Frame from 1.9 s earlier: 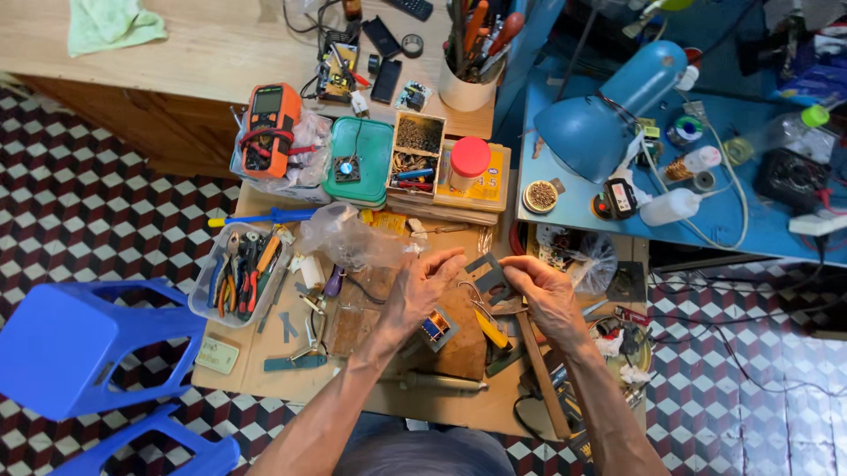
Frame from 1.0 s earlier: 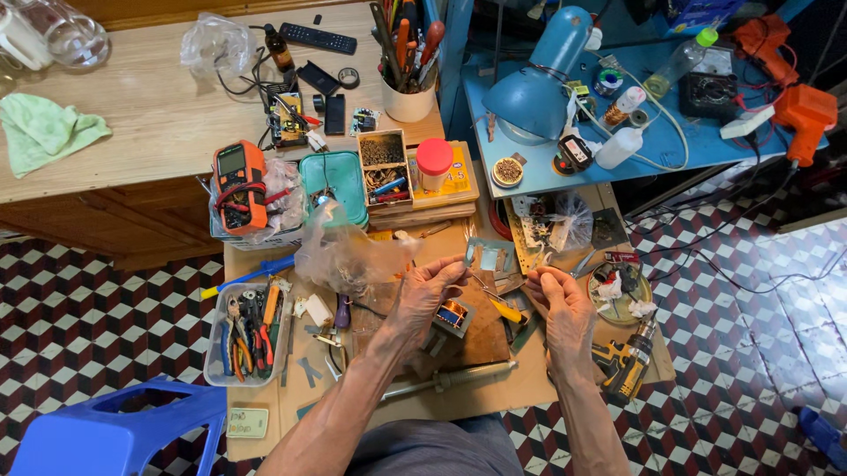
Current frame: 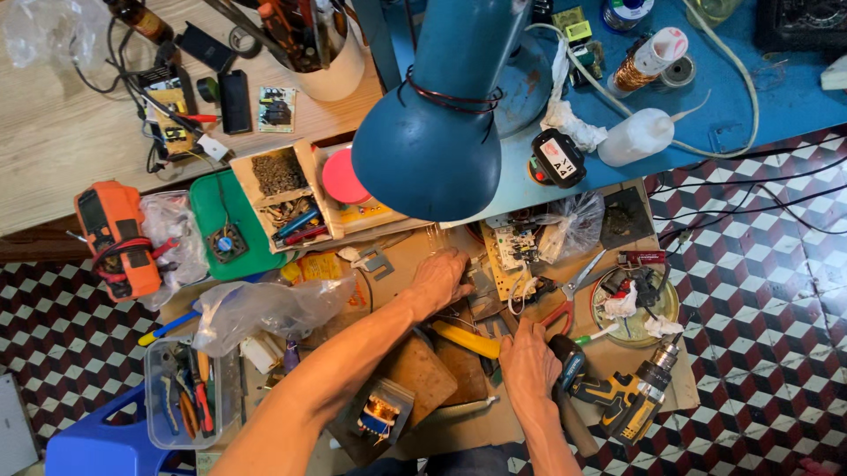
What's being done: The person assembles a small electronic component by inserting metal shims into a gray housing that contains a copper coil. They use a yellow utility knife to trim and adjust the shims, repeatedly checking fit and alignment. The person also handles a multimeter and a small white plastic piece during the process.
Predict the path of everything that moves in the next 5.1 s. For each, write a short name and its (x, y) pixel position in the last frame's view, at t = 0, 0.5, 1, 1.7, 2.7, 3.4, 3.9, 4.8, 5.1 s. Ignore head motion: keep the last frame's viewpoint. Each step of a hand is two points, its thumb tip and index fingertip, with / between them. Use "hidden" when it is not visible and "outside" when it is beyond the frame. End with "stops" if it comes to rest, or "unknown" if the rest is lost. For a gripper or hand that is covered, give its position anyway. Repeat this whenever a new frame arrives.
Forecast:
gray E-shaped metal shim: hidden hidden (456, 267) (452, 296) (454, 292) (461, 334) (460, 365) (469, 421) (468, 428)
gray E-shaped metal shim: hidden hidden hidden hidden (408, 332) (368, 333) (340, 395) (375, 427) hidden
hammer with wooden handle: (561, 397) (552, 382) (521, 372) hidden (526, 398) stops
left hand: (468, 290)/(462, 268) (472, 288)/(463, 274) (444, 270)/(440, 259) (410, 291)/(422, 282) (380, 315)/(391, 304) (340, 355)/(349, 326) (325, 422)/(332, 401) (349, 431)/(361, 415) (365, 432)/(370, 394)
right hand: (507, 337)/(522, 330) (506, 340)/(523, 333) (508, 354)/(529, 352) (477, 295)/(472, 288) (494, 311)/(492, 300) (501, 349)/(490, 343) (493, 396)/(487, 379) (490, 454)/(485, 444) (487, 461)/(483, 451)

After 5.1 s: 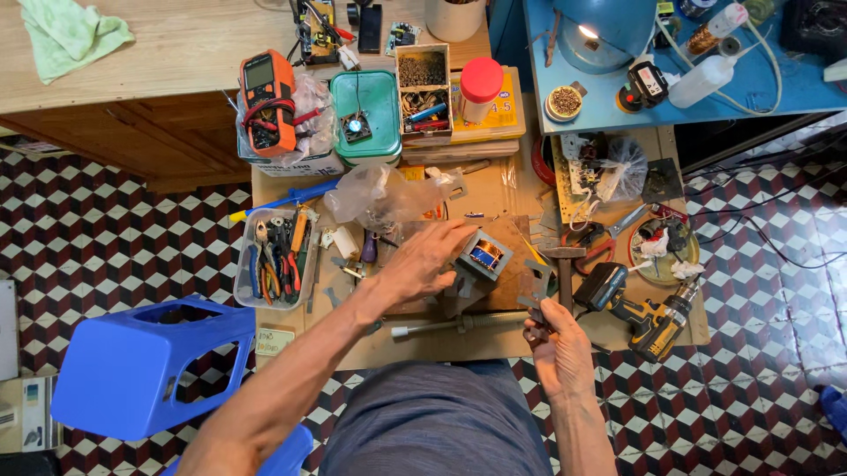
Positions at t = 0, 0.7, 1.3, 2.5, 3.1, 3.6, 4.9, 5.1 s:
gray E-shaped metal shim: (535, 282) (538, 279) (515, 260) (493, 251) (489, 251) (494, 250) hidden hidden
gray E-shaped metal shim: hidden hidden hidden (518, 279) (511, 278) hidden (535, 283) (546, 283)
left hand: (451, 274)/(471, 227) (486, 297)/(481, 220) (482, 282)/(488, 227) (477, 276)/(475, 229) (478, 275)/(475, 229) (478, 281)/(478, 224) (492, 291)/(467, 221) (469, 285)/(493, 218)
right hand: (551, 305)/(545, 304) (547, 305)/(541, 302) (532, 278)/(522, 277) (516, 263)/(507, 267) (506, 264)/(501, 270) (510, 263)/(513, 262) (540, 280)/(536, 264) (553, 285)/(564, 264)

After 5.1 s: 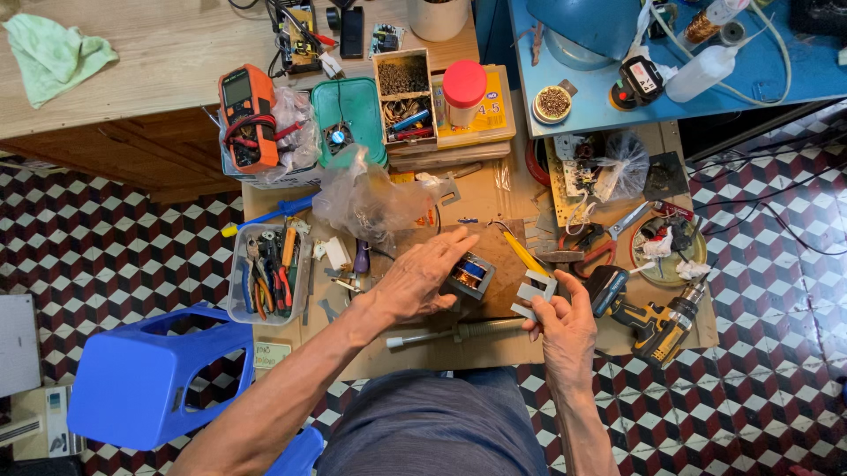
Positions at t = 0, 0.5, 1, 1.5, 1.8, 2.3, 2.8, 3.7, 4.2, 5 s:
gray E-shaped metal shim: (533, 295) (518, 288) (511, 287) (536, 292) (534, 293) (523, 288) (525, 296) (542, 279) (508, 274) (498, 267)
left hand: (452, 300)/(472, 233) (488, 309)/(451, 236) (463, 295)/(474, 243) (465, 298)/(471, 246) (466, 300)/(471, 246) (467, 300)/(471, 244) (467, 301)/(470, 246) (467, 302)/(469, 247) (475, 296)/(474, 240) (477, 293)/(477, 241)
right hand: (539, 298)/(552, 275) (528, 296)/(541, 269) (526, 289)/(521, 285) (533, 292)/(537, 285) (536, 296)/(538, 291) (534, 299)/(539, 293) (536, 299)/(543, 303) (545, 297)/(555, 296) (528, 274)/(520, 269) (517, 268)/(509, 264)

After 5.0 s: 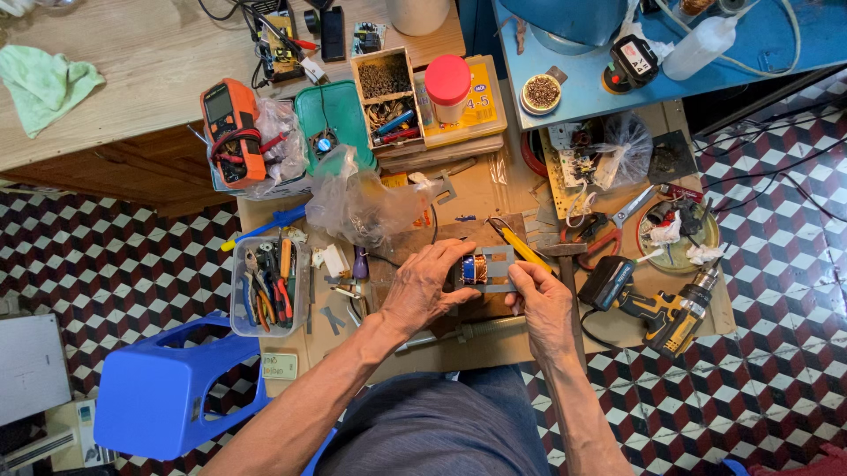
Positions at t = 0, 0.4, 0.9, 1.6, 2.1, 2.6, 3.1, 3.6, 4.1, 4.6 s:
gray E-shaped metal shim: hidden hidden hidden hidden (441, 324) (430, 330) (511, 329) (548, 274) (513, 242) (496, 246)
left hand: (474, 298)/(471, 244) (474, 299)/(471, 245) (474, 304)/(469, 237) (465, 299)/(470, 239) (416, 302)/(402, 301) (413, 336)/(409, 339) (468, 321)/(432, 277) (493, 287)/(450, 252) (448, 299)/(474, 255) (495, 301)/(443, 261)
right hand: (515, 269)/(507, 265) (511, 268)/(506, 263) (499, 272)/(500, 266) (488, 303)/(499, 267) (466, 316)/(475, 328) (470, 341)/(474, 339) (519, 340)/(518, 326) (562, 276)/(556, 271) (526, 238)/(518, 233) (504, 232)/(500, 237)

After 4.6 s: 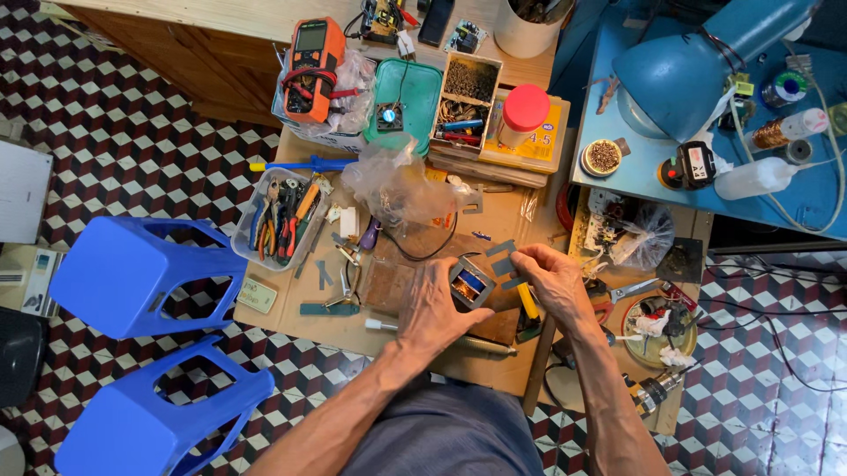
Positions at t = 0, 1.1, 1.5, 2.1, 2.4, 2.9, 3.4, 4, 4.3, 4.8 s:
gray E-shaped metal shim: hidden hidden hidden hidden hidden hidden (427, 281) (400, 266) (419, 273) (438, 275)
gray E-shaped metal shim: (504, 264) (479, 272) (478, 272) (476, 276) (477, 274) (478, 270) hidden hidden hidden hidden
yellow utility knife: (527, 297) (527, 297) (527, 297) (527, 297) (527, 297) (527, 297) (513, 284) hidden hidden hidden
left hand: (484, 314)/(451, 258) (461, 298)/(460, 250) (463, 299)/(461, 250) (462, 303)/(463, 247) (463, 303)/(462, 247) (469, 300)/(468, 248) (436, 302)/(419, 261) (391, 262)/(381, 247) (396, 278)/(398, 275) (418, 289)/(424, 284)
right hand: (518, 256)/(512, 258) (490, 272)/(487, 271) (489, 270)/(485, 271) (479, 276)/(482, 270) (486, 289)/(486, 269) (480, 315)/(484, 269) (520, 307)/(529, 283) (482, 298)/(501, 261) (464, 301)/(470, 246) (460, 297)/(455, 248)

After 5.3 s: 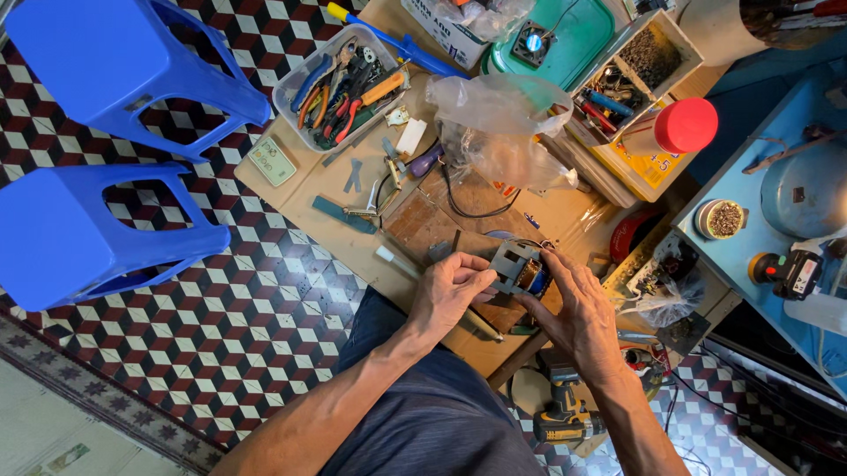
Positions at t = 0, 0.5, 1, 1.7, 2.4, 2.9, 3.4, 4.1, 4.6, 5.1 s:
small transformer with copper coil: (532, 275) (532, 274) (534, 273) (534, 273) (518, 267) (516, 265) (516, 264) (506, 272) (499, 273) (499, 273)
left hand: (489, 272)/(488, 270) (491, 273)/(491, 266) (503, 273)/(501, 266) (501, 273)/(497, 268) (490, 292)/(516, 232) (496, 292)/(517, 235) (502, 294)/(537, 237) (522, 307)/(555, 265) (513, 339)/(530, 264) (350, 217)/(348, 210)
right hand: (522, 302)/(547, 251) (524, 302)/(549, 251) (526, 302)/(551, 250) (525, 303)/(556, 249) (525, 312)/(564, 262) (522, 307)/(562, 261) (523, 306)/(564, 259) (549, 358)/(564, 351) (546, 321)/(558, 310) (542, 324)/(553, 313)

